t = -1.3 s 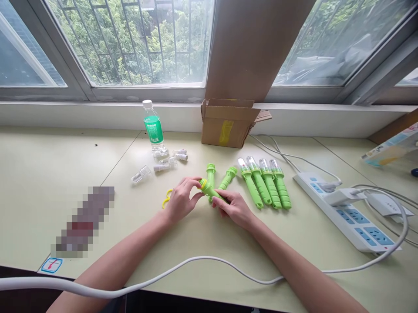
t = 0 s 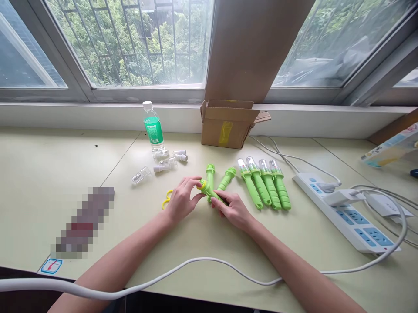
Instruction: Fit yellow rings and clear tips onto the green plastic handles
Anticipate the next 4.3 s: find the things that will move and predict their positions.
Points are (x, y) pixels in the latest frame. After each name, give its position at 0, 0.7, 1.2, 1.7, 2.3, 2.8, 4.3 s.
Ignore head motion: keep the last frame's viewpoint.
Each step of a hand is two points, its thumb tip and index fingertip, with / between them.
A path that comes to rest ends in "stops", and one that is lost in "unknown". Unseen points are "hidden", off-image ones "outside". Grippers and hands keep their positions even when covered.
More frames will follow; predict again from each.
right hand: (212, 199)/(213, 206) (213, 198)/(214, 207) (214, 197)/(213, 205) (211, 201)/(212, 198) (213, 198)/(213, 208) (211, 203)/(208, 198) (212, 199)/(210, 204)

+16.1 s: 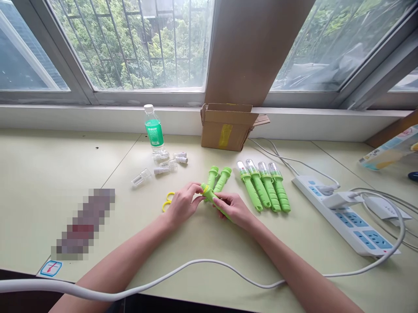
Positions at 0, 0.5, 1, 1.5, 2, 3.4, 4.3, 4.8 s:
right hand: (213, 200)/(210, 206) (212, 201)/(210, 200) (210, 204)/(210, 199) (212, 200)/(212, 207) (212, 201)/(213, 207) (212, 198)/(212, 200) (213, 198)/(211, 202) (211, 202)/(212, 197)

